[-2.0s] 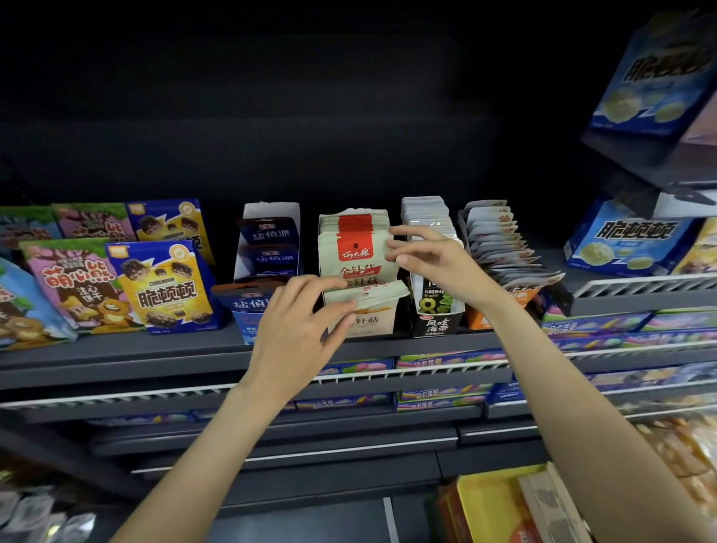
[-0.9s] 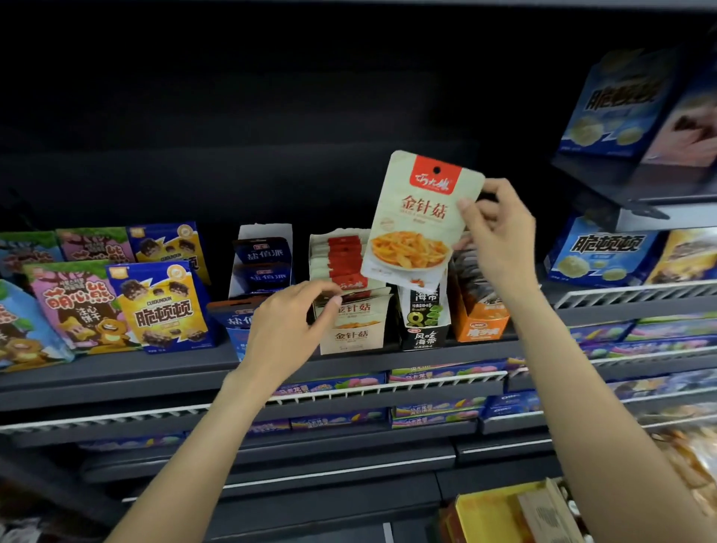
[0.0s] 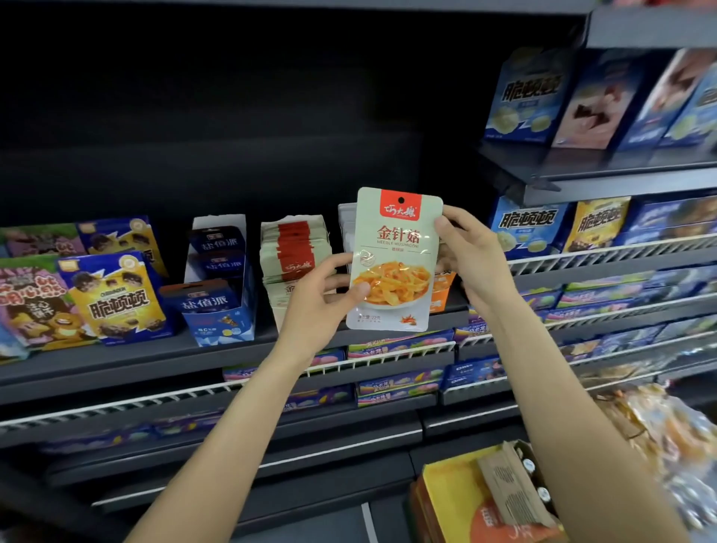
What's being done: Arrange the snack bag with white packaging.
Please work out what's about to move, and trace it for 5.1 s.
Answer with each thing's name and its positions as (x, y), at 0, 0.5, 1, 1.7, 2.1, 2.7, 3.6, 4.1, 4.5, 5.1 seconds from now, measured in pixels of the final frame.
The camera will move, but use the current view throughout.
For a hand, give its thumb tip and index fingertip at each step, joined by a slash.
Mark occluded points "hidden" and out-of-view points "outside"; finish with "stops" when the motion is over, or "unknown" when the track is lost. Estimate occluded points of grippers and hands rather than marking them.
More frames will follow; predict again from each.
white enoki mushroom snack bag: (393, 260) (398, 265) (396, 258) (394, 279) (406, 194) (304, 261) (299, 282) hidden hidden hidden
torn white enoki mushroom snack bag: hidden hidden hidden hidden hidden hidden hidden hidden (299, 262) (325, 188)
left hand: (367, 281)/(360, 252) (415, 329)/(405, 281) (393, 320)/(378, 271) (360, 307)/(362, 268) (280, 280)/(277, 262) (279, 304)/(288, 299) (278, 297)/(283, 293) (278, 280)/(280, 274) (279, 283)/(283, 277) (256, 221)/(247, 203)
right hand: (437, 219)/(426, 208) (431, 258)/(425, 244) (430, 245)/(420, 233) (418, 259)/(426, 247) (435, 193)/(426, 186) (322, 251)/(318, 245) (322, 270)/(321, 257) (307, 247)/(296, 248) (308, 254)/(298, 253) (357, 157)/(354, 135)

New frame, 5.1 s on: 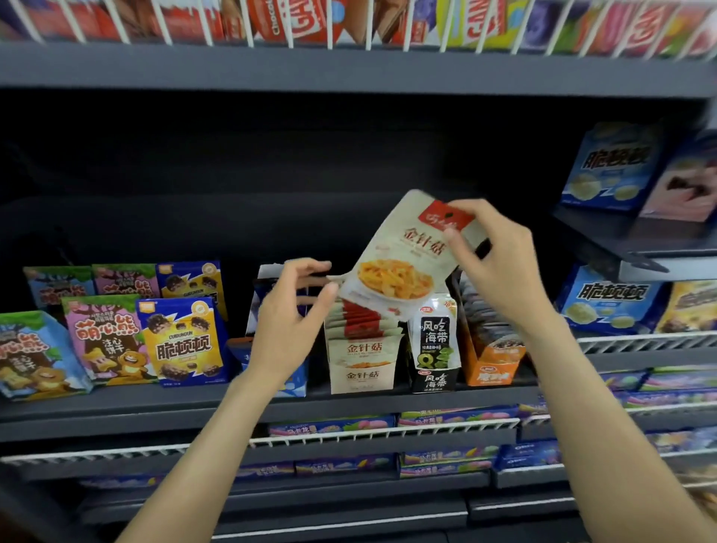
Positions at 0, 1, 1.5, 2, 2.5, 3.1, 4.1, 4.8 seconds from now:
torn white enoki mushroom snack bag: (408, 255) (408, 331) (424, 313) (416, 320) (437, 349) (337, 474) outside outside
left hand: (335, 284)/(327, 264) (353, 298)/(352, 281) (372, 300)/(374, 281) (378, 317)/(381, 272) (373, 313)/(376, 287) outside/(196, 539) unknown
right hand: (445, 227)/(443, 205) (458, 347)/(448, 346) (481, 354)/(472, 334) (487, 356)/(480, 336) (499, 357)/(489, 348) (359, 446)/(350, 432) outside outside

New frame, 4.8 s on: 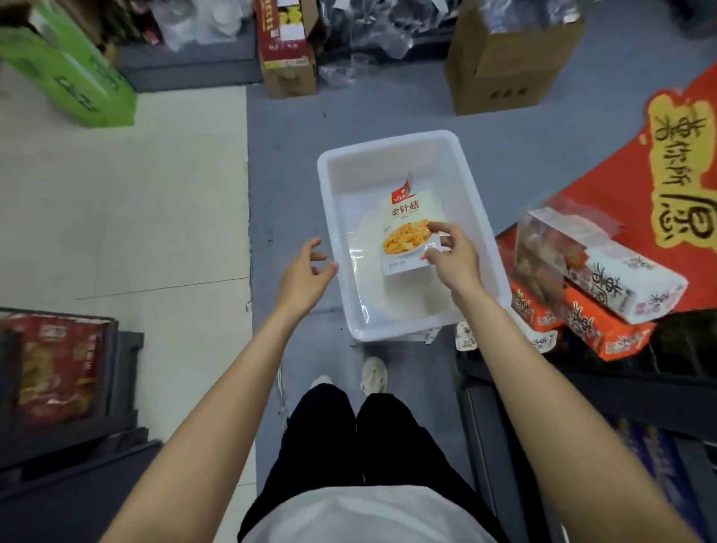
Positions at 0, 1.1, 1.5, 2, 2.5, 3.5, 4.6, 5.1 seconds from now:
torn white enoki mushroom snack bag: (408, 230) (374, 213) (374, 213) (374, 213) hidden hidden hidden hidden
left hand: (335, 259)/(319, 237) (399, 213)/(405, 212) (420, 373)/(446, 382) outside outside unknown
right hand: (429, 251)/(426, 225) (446, 254)/(452, 256) (397, 485)/(414, 487) outside outside unknown

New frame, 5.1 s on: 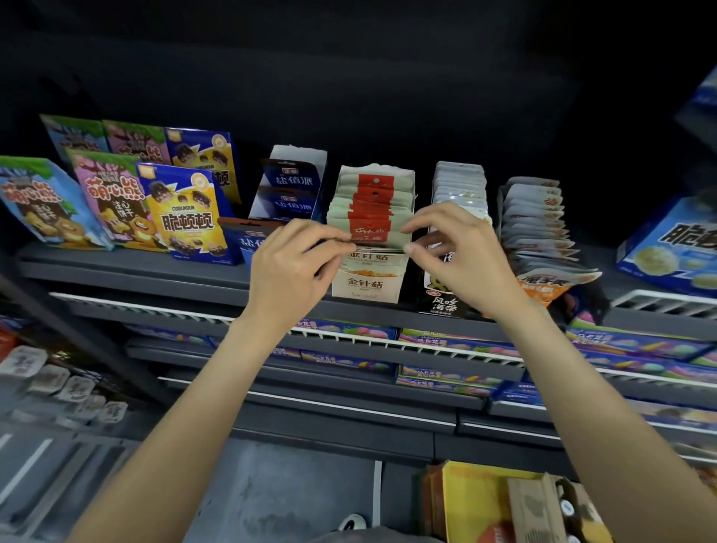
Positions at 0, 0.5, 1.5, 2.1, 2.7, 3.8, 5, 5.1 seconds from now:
white enoki mushroom snack bag: hidden (372, 212) (517, 187) (567, 219) (495, 202) (400, 201) hidden hidden
left hand: (344, 244)/(348, 241) (343, 242)/(345, 241) (470, 235)/(478, 201) (518, 299)/(534, 256) (447, 231)/(447, 207) (340, 258)/(345, 249) (354, 212)/(365, 200) (360, 209)/(366, 201)
right hand: (410, 243)/(403, 231) (418, 188)/(422, 192) (521, 192)/(565, 139) (620, 214)/(630, 180) (553, 201)/(595, 156) (436, 204)/(439, 196) (408, 202)/(407, 212) (422, 210)/(404, 212)

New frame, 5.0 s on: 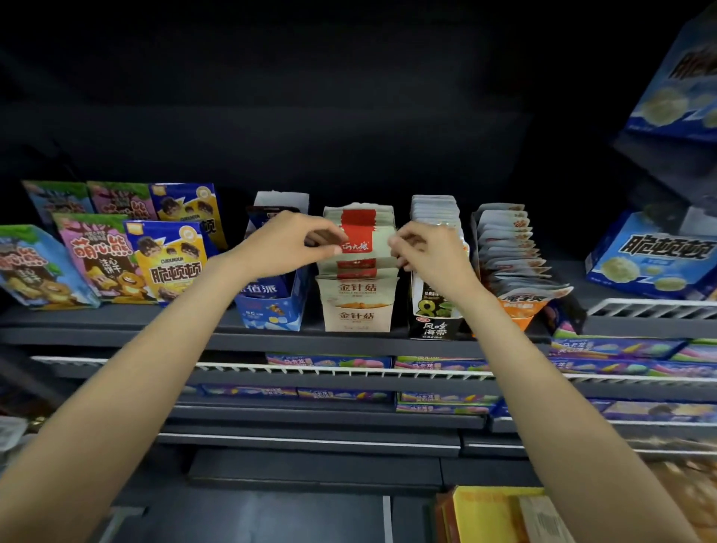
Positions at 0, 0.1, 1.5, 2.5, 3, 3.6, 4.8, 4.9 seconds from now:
white enoki mushroom snack bag: (363, 243) (362, 242) (484, 241) (556, 236) (521, 229) (458, 170) (357, 265) (356, 266)
left hand: (340, 251)/(350, 238) (346, 247)/(351, 239) (455, 288)/(435, 246) (501, 327)/(467, 260) (468, 290)/(463, 259) (335, 291)/(338, 279) (328, 294)/(334, 290) (330, 297)/(335, 291)
right hand: (390, 236)/(390, 245) (403, 244)/(387, 246) (536, 201)/(558, 191) (589, 235)/(586, 218) (545, 235)/(576, 205) (487, 184)/(494, 165) (393, 260)/(404, 258) (402, 263)/(396, 261)

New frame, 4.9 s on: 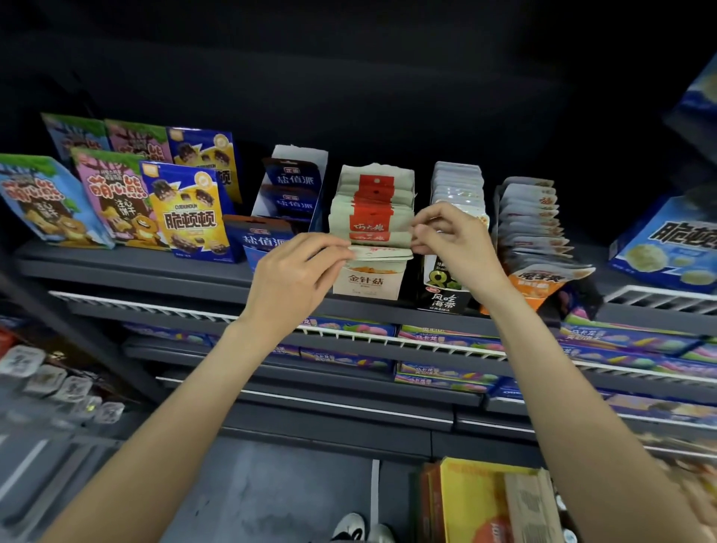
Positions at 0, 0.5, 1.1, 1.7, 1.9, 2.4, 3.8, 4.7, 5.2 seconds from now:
white enoki mushroom snack bag: hidden (374, 221) (432, 173) (515, 193) (546, 199) (553, 217) (380, 210) (381, 224) hidden
left hand: (342, 255)/(347, 251) (345, 253)/(349, 248) (366, 214)/(361, 210) (482, 231)/(478, 202) (514, 245)/(522, 223) (506, 275)/(503, 228) (353, 243)/(359, 229) (362, 216)/(362, 207) (388, 211)/(389, 183)
right hand: (418, 229)/(413, 226) (399, 210)/(396, 209) (480, 143)/(478, 143) (576, 169)/(626, 149) (557, 191)/(584, 168) (599, 213)/(611, 186) (407, 206)/(405, 205) (408, 226)/(406, 226) (561, 128)/(558, 126)

